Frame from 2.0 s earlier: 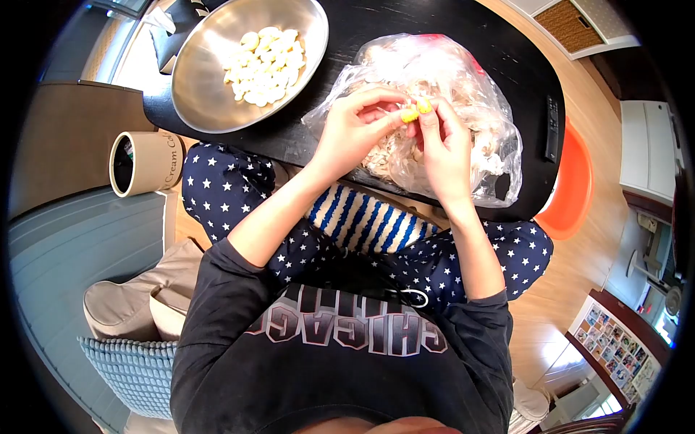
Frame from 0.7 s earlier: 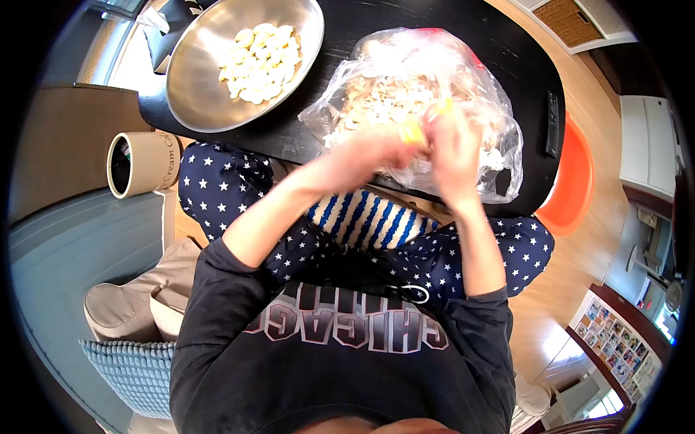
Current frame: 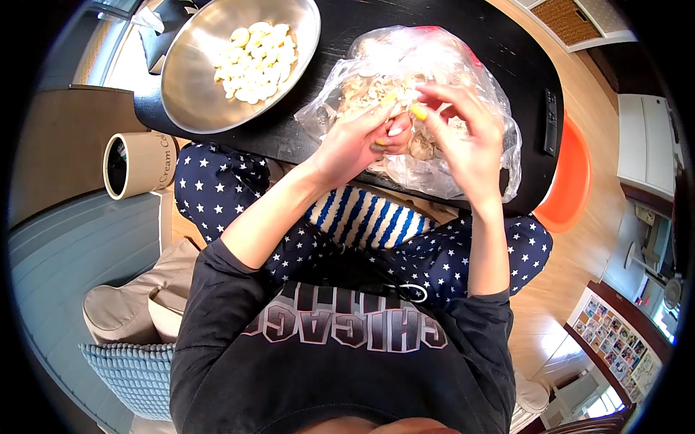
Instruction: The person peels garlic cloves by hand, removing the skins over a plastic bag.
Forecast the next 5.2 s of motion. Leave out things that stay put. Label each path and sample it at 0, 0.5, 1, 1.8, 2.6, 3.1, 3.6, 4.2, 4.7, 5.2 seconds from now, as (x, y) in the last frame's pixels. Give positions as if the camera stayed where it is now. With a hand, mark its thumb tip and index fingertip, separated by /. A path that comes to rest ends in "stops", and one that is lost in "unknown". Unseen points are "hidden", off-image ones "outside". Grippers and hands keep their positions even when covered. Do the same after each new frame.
garlic clove: (397, 107) (403, 107) (413, 111) (388, 88) (401, 109) (384, 86) (396, 108) (398, 118) (402, 121) (405, 113)
left hand: (392, 103)/(387, 135) (392, 107)/(385, 140) (404, 108)/(419, 107) (377, 83)/(402, 82) (396, 106)/(413, 118) (375, 83)/(397, 75) (387, 98)/(397, 102) (394, 106)/(402, 108) (393, 105)/(402, 103) (387, 100)/(409, 105)
right hand: (427, 110)/(424, 89) (412, 121)/(414, 110) (422, 127)/(426, 109) (442, 105)/(441, 87) (418, 121)/(418, 109) (436, 110)/(436, 109) (413, 119)/(412, 101) (417, 123)/(418, 110) (417, 130)/(420, 117) (420, 122)/(422, 110)

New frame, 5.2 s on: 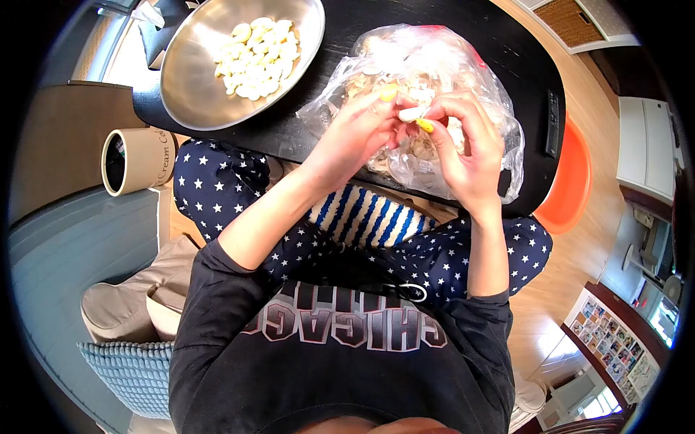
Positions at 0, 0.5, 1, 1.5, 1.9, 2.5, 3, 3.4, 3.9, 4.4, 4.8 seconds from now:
garlic clove: (410, 114) (402, 113) (374, 88) (393, 107) (398, 112) (364, 81) (390, 99) (401, 105) (401, 113) (395, 94) (402, 101)
left hand: (393, 100)/(415, 106) (391, 96)/(419, 101) (358, 81)/(382, 85) (382, 95)/(399, 99) (384, 102)/(398, 108) (348, 79)/(368, 80) (375, 89)/(393, 92) (394, 100)/(398, 93) (392, 103)/(404, 102) (388, 97)/(394, 93) (393, 102)/(397, 96)
right hand: (426, 123)/(428, 111) (419, 134)/(423, 123) (434, 121)/(438, 107) (414, 117)/(415, 99) (414, 114)/(416, 104) (401, 132)/(401, 123) (396, 116)/(401, 114) (409, 116)/(409, 108) (411, 121)/(410, 121) (425, 109)/(424, 98) (409, 118)/(410, 107)

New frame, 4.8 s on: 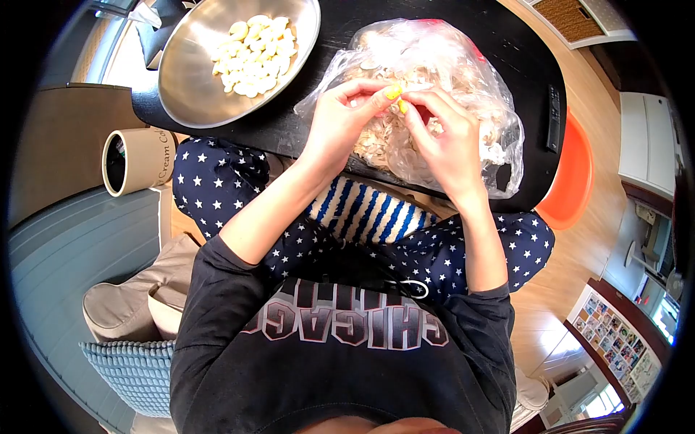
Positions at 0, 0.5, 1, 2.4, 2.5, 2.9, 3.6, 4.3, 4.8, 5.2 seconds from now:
left hand: (391, 95)/(394, 89) (395, 99)/(397, 94) (395, 100)/(399, 96) (386, 90)/(397, 81) (388, 89)/(395, 74) (393, 96)/(400, 78) (394, 98)/(405, 80) (391, 92)/(400, 77) (373, 85)/(391, 86) (386, 95)/(399, 90)
right hand: (406, 111)/(407, 100) (407, 113)/(409, 101) (406, 116)/(411, 109) (416, 106)/(414, 91) (413, 107)/(416, 93) (419, 106)/(420, 91) (435, 98)/(441, 91) (436, 96)/(438, 89) (429, 100)/(427, 96) (414, 100)/(417, 89)

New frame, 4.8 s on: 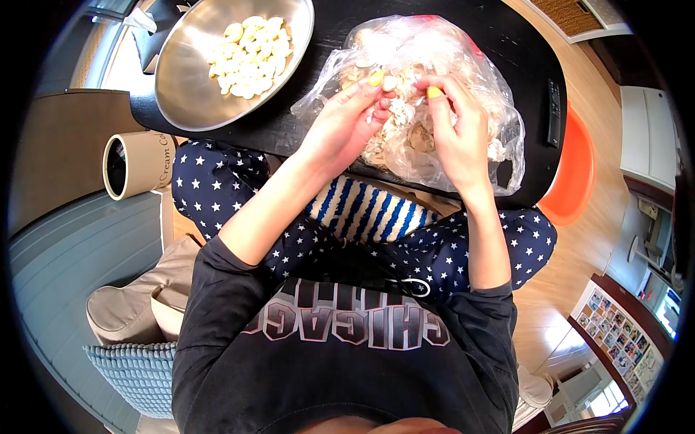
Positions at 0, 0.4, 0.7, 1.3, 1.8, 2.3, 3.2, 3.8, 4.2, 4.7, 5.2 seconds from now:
garlic clove: (389, 84) (399, 88) (398, 90) (397, 85) (398, 86) (404, 92) (405, 97) (403, 94) (388, 80) hidden hidden
left hand: (368, 83)/(387, 84) (381, 93)/(394, 87) (383, 96)/(393, 90) (378, 90)/(394, 90) (377, 91)/(395, 93) (382, 97)/(397, 93) (384, 103)/(397, 98) (382, 101)/(396, 98) (370, 88)/(389, 89) (223, 33)/(217, 24) (330, 70)/(346, 46)
right hand: (425, 97)/(424, 93) (410, 98)/(413, 86) (411, 103)/(414, 89) (410, 105)/(416, 94) (420, 98)/(423, 80) (413, 105)/(418, 91) (407, 108)/(421, 96) (407, 111)/(421, 99) (397, 119)/(405, 108) (433, 91)/(430, 86) (456, 104)/(461, 102)

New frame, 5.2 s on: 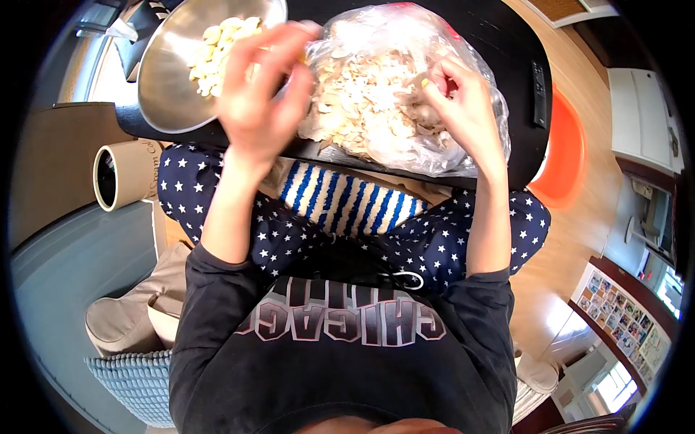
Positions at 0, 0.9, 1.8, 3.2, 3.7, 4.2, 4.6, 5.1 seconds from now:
garlic bulb piece with stem: hidden hidden (399, 101) (397, 90) (377, 78) (398, 110) hidden hidden
garlic clove: hidden hidden hidden hidden hidden hidden (443, 111) (413, 108)
left hand: (299, 60)/(311, 32) (399, 175)/(415, 165) (398, 112)/(397, 90) (373, 85)/(391, 91) (371, 83)/(368, 62) (397, 127)/(403, 97) (400, 132)/(417, 106) (400, 115)/(407, 107)
right hand: (434, 87)/(439, 84) (431, 120)/(428, 100) (416, 93)/(407, 92) (408, 94)/(399, 77) (454, 96)/(453, 106) (459, 130)/(452, 116) (442, 119)/(449, 100) (409, 124)/(412, 99)

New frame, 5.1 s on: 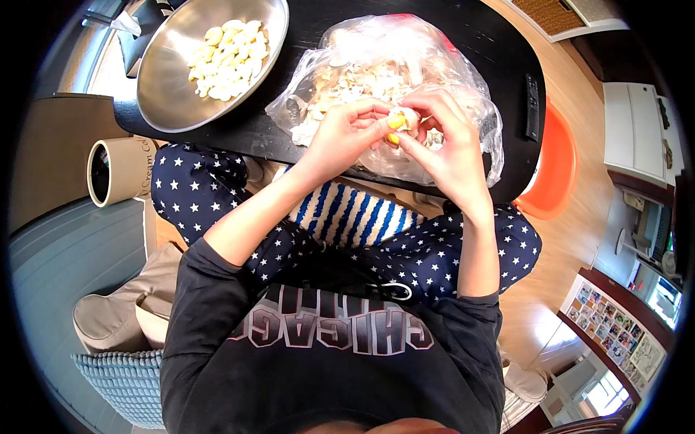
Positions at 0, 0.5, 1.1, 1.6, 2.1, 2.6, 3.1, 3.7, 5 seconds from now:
garlic clove: (407, 118) (403, 118) (426, 93) (425, 82) (394, 85) (396, 103) (364, 71) (374, 81) (374, 104)
left hand: (394, 124)/(401, 117) (387, 122)/(390, 112) (384, 117)/(384, 109) (392, 121)/(394, 110) (374, 92)/(378, 77) (377, 104)/(383, 92) (353, 76)/(362, 56) (364, 87)/(376, 68) (366, 104)/(379, 89)
right hand: (403, 134)/(406, 109) (409, 110)/(405, 103) (435, 95)/(432, 83) (434, 81)/(432, 73) (401, 87)/(398, 82) (388, 92)/(379, 96) (398, 85)/(396, 78) (387, 88)/(383, 73) (379, 94)/(383, 81)

